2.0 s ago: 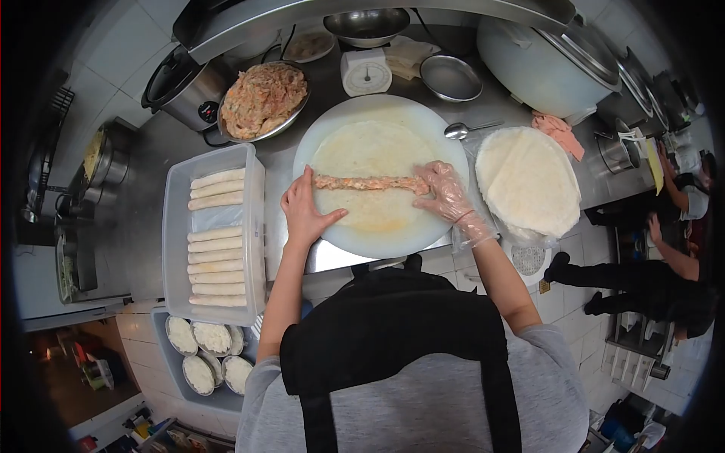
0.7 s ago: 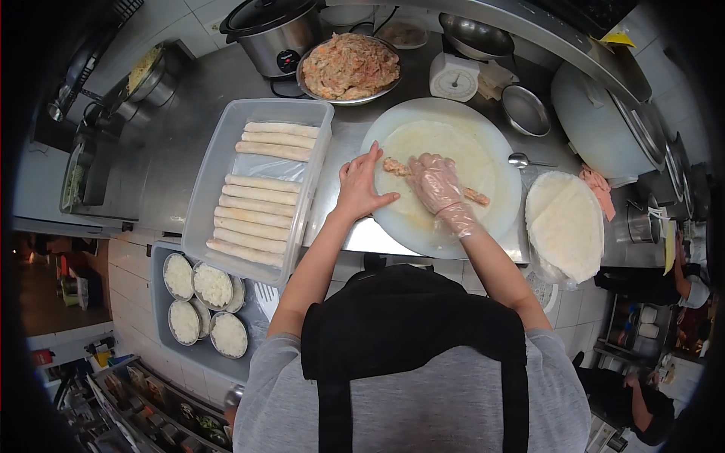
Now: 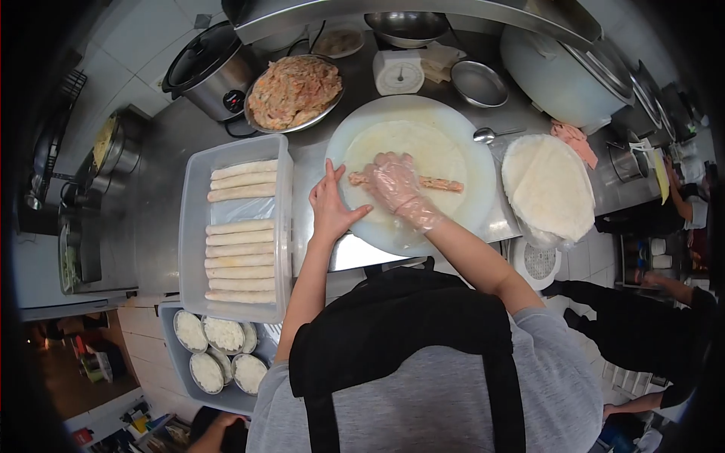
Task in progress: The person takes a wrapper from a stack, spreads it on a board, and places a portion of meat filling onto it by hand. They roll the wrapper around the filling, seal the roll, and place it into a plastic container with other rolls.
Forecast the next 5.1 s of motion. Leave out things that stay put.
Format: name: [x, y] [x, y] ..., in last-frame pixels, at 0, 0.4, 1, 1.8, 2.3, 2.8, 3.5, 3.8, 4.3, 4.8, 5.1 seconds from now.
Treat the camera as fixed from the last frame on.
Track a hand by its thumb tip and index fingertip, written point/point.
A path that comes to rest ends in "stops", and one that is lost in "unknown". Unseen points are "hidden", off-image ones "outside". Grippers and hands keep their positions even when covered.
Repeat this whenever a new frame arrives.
spring roll wrapper with meat filling: [406, 178] [406, 178] [403, 178] [397, 159] [407, 171] [395, 179] [406, 177] [410, 177] [402, 181] [401, 181] [408, 180]
left hand: [368, 210]/[325, 159] [369, 210]/[331, 159] [400, 217]/[398, 213] [400, 178]/[403, 157] [377, 181]/[375, 164] [368, 194]/[364, 179] [392, 193]/[386, 179] [405, 193]/[398, 179] [441, 184]/[436, 171] [462, 182]/[454, 172] [404, 189]/[395, 177]
right hand: [370, 185]/[373, 175] [443, 194]/[445, 177] [454, 196]/[450, 171] [430, 156]/[431, 146] [445, 181]/[448, 169] [405, 185]/[403, 172] [388, 150]/[390, 148] [399, 146]/[400, 146] [410, 145]/[418, 146] stops

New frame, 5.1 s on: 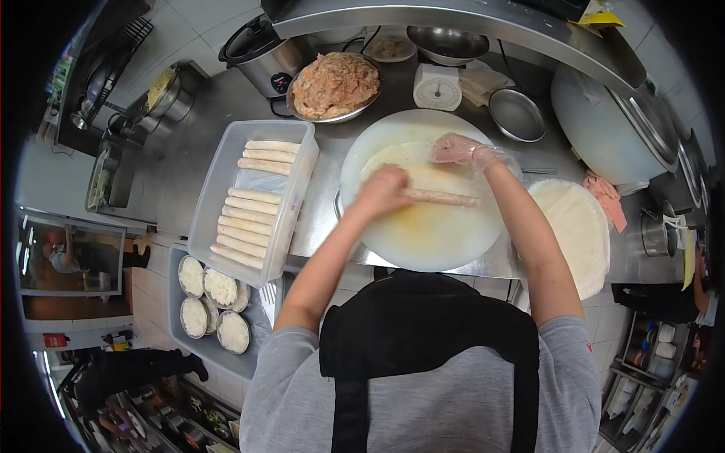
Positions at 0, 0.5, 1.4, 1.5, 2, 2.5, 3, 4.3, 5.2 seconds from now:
spring roll wrapper with meat filling: [421, 194] [416, 194] [421, 194] [420, 194] [416, 196] [415, 196] [422, 198] [416, 176] [416, 191]
left hand: [412, 201]/[406, 187] [374, 202]/[370, 189] [406, 208]/[398, 193] [415, 209]/[406, 193] [434, 207]/[426, 193] [454, 207]/[447, 194] [396, 207]/[389, 194] [425, 201]/[426, 168] [426, 225]/[425, 187]
right hand: [430, 160]/[441, 161] [431, 160]/[441, 161] [430, 162]/[435, 162] [430, 163]/[435, 162] [432, 165]/[435, 163] [435, 169]/[432, 162] [457, 207]/[461, 195] [449, 179]/[450, 172] [455, 180]/[457, 173]

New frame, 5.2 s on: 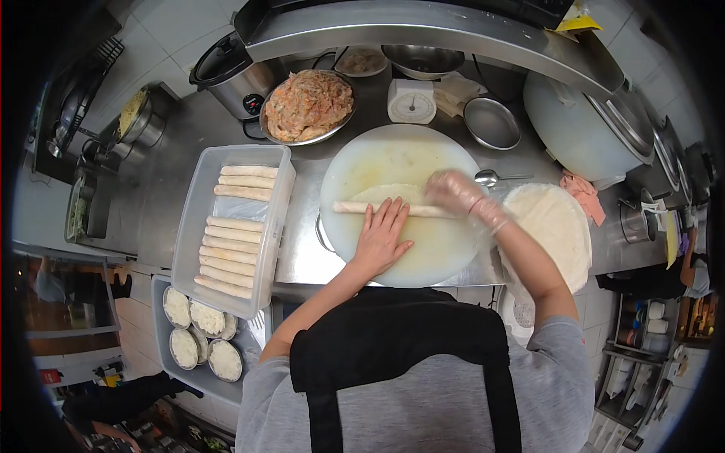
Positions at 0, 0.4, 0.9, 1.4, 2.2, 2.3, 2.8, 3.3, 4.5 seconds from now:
left hand: [409, 242]/[406, 205] [412, 245]/[401, 205] [407, 249]/[391, 211] [408, 248]/[390, 210] [404, 246]/[383, 211] [404, 246]/[382, 211] unknown
right hand: [434, 194]/[436, 187] [483, 132]/[491, 115] [406, 198]/[415, 180] [395, 191]/[407, 173] [408, 164]/[423, 150] [376, 189]/[389, 171] [369, 196]/[379, 177] [425, 191]/[438, 178] [437, 205]/[447, 187]

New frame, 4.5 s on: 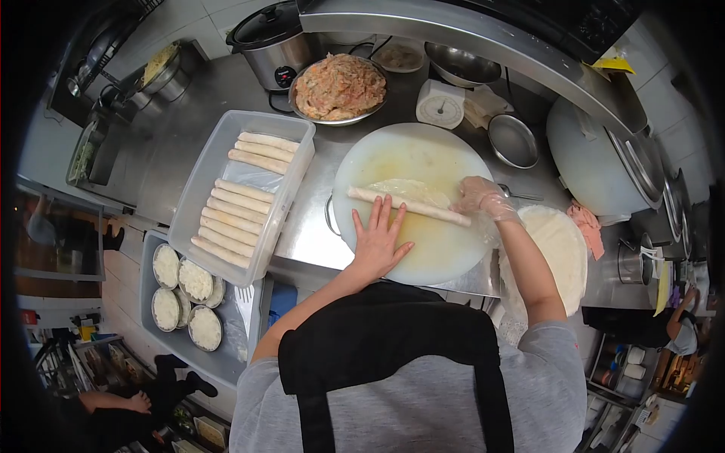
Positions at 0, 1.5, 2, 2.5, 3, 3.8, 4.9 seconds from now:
spring roll wrapper with meat filling: [409, 206] [409, 211] [412, 185] [462, 169] [456, 208] [464, 187] [451, 201]
left hand: [410, 243]/[402, 204] [402, 216]/[413, 201] [437, 204]/[438, 164] [477, 181]/[473, 164] [492, 191]/[495, 184] [506, 181]/[504, 156] [490, 200]/[488, 192]
right hand: [448, 209]/[460, 194] [428, 214]/[428, 209] [492, 200]/[495, 188] [485, 218]/[491, 195] [465, 203]/[478, 176] [478, 195]/[490, 165] [467, 202]/[477, 177]

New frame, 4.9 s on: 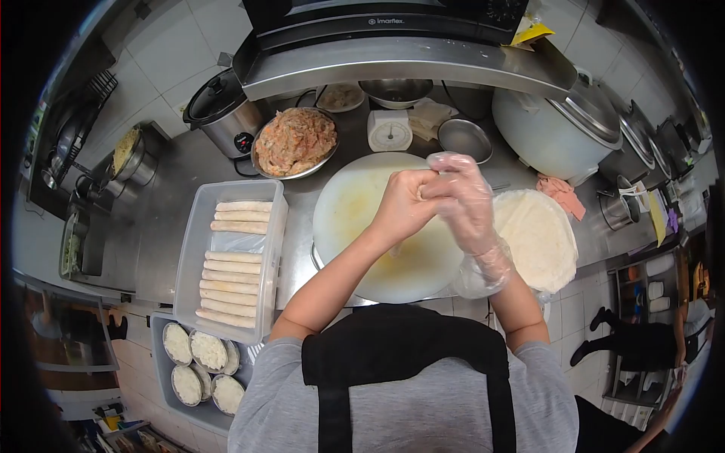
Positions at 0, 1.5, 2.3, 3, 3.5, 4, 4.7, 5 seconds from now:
spring roll wrapper with meat filling: [412, 215] [423, 219] [411, 217] [404, 202] [404, 219] [412, 221] [365, 231] [321, 252]
left hand: [448, 203]/[444, 197] [417, 236]/[432, 230] [438, 202]/[439, 196] [433, 186]/[420, 180] [437, 185]/[421, 196] [441, 209]/[439, 202] [405, 214]/[405, 213] [337, 203]/[342, 201]
right hand: [425, 212]/[427, 187] [448, 195]/[438, 183] [415, 218]/[415, 189] [421, 206]/[422, 176] [435, 214]/[425, 200] [410, 222]/[414, 191] [387, 244]/[379, 211] [326, 230]/[313, 194]

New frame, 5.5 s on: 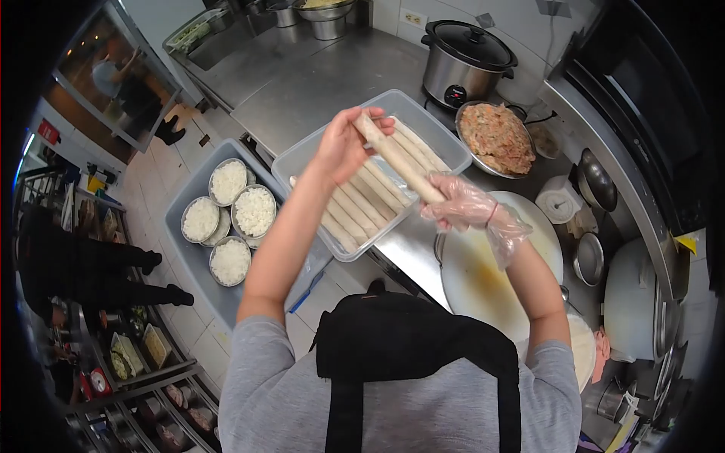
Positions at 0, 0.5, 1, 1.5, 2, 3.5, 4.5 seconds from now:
spring roll wrapper with meat filling: [398, 159] [386, 149] [389, 167] [389, 174] [393, 169] stops
thin round empty wrapper: [579, 351] [579, 351] [579, 351] [579, 351] [579, 351] [579, 351] [572, 366]
left hand: [354, 104]/[373, 108] [384, 135]/[381, 135] [374, 143]/[376, 146] [361, 151]/[372, 152] [405, 160]/[410, 153] [551, 335]/[547, 327] [546, 341]/[555, 326]
right hand: [426, 208]/[415, 191] [404, 174]/[406, 167] [409, 186]/[411, 181] [411, 189]/[411, 186] [524, 191]/[521, 182] [548, 359]/[555, 352] [594, 388]/[597, 377]

